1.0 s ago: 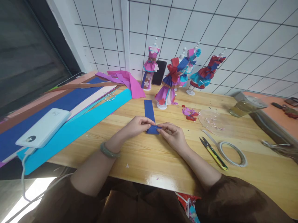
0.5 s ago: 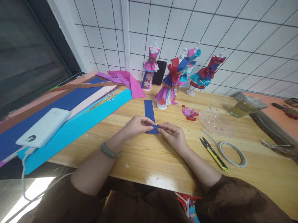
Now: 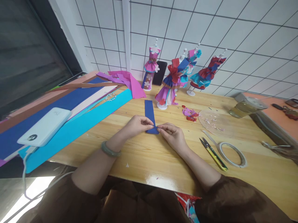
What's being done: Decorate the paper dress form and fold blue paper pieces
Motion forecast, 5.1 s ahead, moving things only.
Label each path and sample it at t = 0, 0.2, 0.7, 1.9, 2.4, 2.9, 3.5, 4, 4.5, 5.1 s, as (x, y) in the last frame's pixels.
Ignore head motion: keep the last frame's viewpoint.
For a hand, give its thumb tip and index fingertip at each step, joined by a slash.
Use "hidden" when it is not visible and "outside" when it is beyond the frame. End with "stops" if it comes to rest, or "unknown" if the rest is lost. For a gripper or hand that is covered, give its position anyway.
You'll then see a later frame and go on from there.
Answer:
right hand: (159, 130)/(157, 128) (159, 130)/(157, 129) (158, 131)/(156, 129) (158, 131)/(157, 131) (158, 130)/(157, 131) (160, 129)/(158, 126) (161, 129)/(159, 125) (162, 128)/(160, 125) stops

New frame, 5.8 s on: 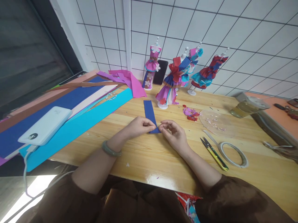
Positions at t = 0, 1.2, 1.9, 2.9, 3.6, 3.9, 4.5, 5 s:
left hand: (156, 128)/(157, 130) (153, 126)/(156, 126) (154, 127)/(155, 124) (155, 127)/(156, 126) (156, 128)/(156, 128) (155, 126)/(155, 126) stops
right hand: (161, 129)/(161, 123) (160, 130)/(157, 127) (160, 129)/(158, 127) (160, 129)/(157, 128) (158, 130)/(157, 129) (160, 129)/(158, 127) stops

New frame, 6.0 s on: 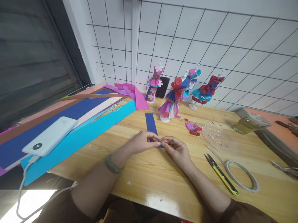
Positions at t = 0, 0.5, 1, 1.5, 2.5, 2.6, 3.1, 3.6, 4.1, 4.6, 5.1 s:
left hand: (160, 144)/(161, 141) (159, 141)/(159, 144) (158, 140)/(160, 141) (157, 137)/(160, 138) (159, 141)/(159, 138) stops

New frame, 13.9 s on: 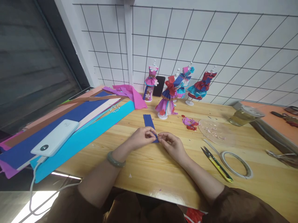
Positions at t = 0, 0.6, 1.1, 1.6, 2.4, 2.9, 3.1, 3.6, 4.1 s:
dark blue paper strip: (150, 126) (150, 126) (150, 126) (153, 126) (156, 126) (156, 128) stops

